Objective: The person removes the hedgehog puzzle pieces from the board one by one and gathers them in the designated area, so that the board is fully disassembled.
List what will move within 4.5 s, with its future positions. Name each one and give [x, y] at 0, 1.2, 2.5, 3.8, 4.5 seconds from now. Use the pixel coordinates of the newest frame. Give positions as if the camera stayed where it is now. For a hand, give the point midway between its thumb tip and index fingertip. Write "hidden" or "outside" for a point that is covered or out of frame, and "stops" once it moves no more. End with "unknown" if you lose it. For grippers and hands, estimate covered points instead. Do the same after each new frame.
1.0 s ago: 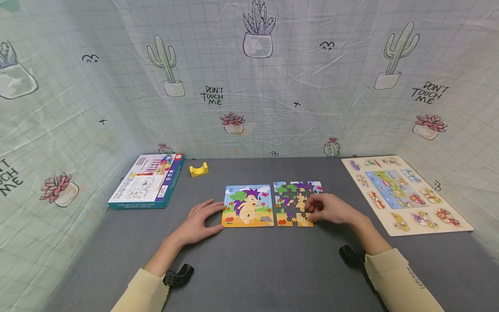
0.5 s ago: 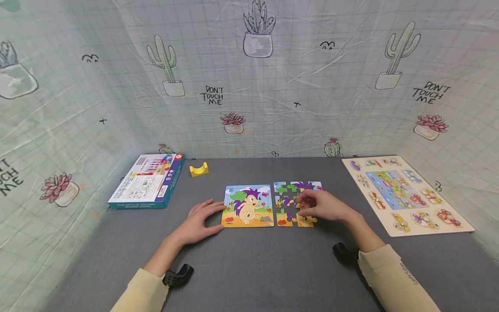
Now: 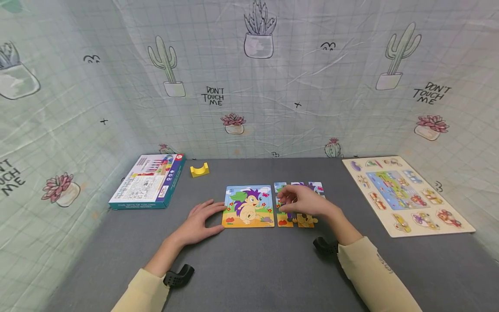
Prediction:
orange and green corner jigsaw piece: [266, 219] [265, 218] [265, 214] [277, 208] [305, 206]
right hand: [278, 206] [258, 215] [259, 210] [274, 201] [300, 203]

